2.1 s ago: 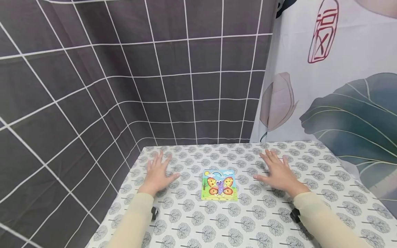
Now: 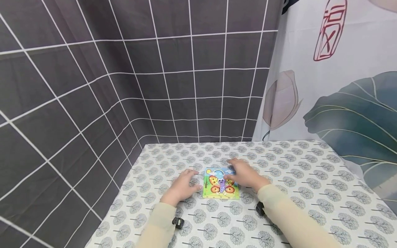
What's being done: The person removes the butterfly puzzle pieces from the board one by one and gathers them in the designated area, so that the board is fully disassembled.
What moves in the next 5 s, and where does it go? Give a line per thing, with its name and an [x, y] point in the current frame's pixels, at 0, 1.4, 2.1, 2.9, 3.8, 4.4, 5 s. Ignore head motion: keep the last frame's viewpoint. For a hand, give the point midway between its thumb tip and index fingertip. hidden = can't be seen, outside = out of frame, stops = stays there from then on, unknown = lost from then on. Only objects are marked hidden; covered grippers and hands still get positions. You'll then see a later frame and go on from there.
puzzle piece with yellow sun: [211, 173] [211, 173] [211, 172] [211, 172] [220, 168] [227, 166] [239, 168]
left hand: [203, 180] [213, 189] stops
right hand: [228, 169] [215, 176] [216, 175] [217, 171] [227, 168] [233, 166] [246, 167]

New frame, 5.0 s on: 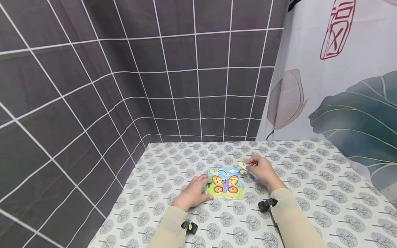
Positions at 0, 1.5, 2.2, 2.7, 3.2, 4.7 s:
puzzle piece with yellow sun: [243, 167] [249, 174] stops
right hand: [250, 167] [253, 176] [256, 177] [249, 172] [237, 173] [230, 176]

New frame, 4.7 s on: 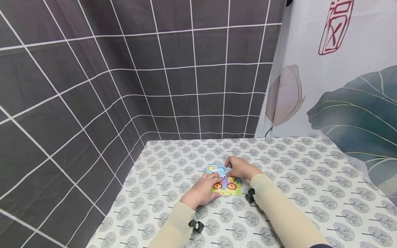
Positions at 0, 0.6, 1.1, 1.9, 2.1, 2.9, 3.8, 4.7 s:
blue puzzle piece with butterfly antennae: [223, 169] [223, 169] [222, 169] [227, 167] [229, 167] [241, 165] [256, 166] [263, 171]
right hand: [229, 173] [230, 171] [231, 170] [235, 169] [237, 169] [250, 166] [266, 168] [273, 174]

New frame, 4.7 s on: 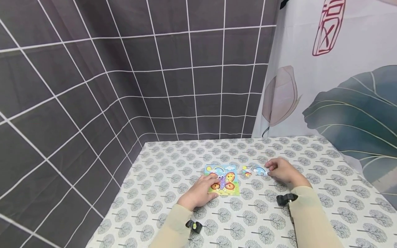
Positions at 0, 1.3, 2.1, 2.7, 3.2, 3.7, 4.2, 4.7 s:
left hand: [222, 188] [225, 189] [231, 189] stops
right hand: [270, 173] [239, 171] [235, 172] [235, 173] [234, 172] [234, 172] [235, 172] [240, 169]

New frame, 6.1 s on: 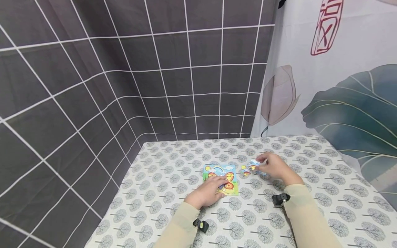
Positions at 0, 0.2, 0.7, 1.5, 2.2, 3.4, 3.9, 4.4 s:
puzzle piece with cloud and wing tip: [254, 165] [257, 165] [265, 166] [276, 170] [276, 171] hidden [276, 171] [276, 171]
right hand: [258, 165] [262, 165] [269, 166] [280, 172] [280, 172] [244, 167] [227, 177] [218, 180]

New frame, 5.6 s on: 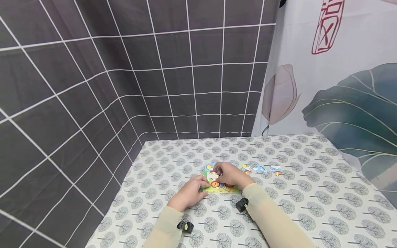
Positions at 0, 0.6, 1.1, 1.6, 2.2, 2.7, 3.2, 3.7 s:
green puzzle piece with yellow wing: [213, 176] [213, 175] [212, 175] [214, 175] [222, 175] [232, 176] [238, 177] [241, 180]
right hand: [218, 178] [218, 176] [219, 176] [221, 176] [230, 176] [239, 177] [245, 179] [248, 181]

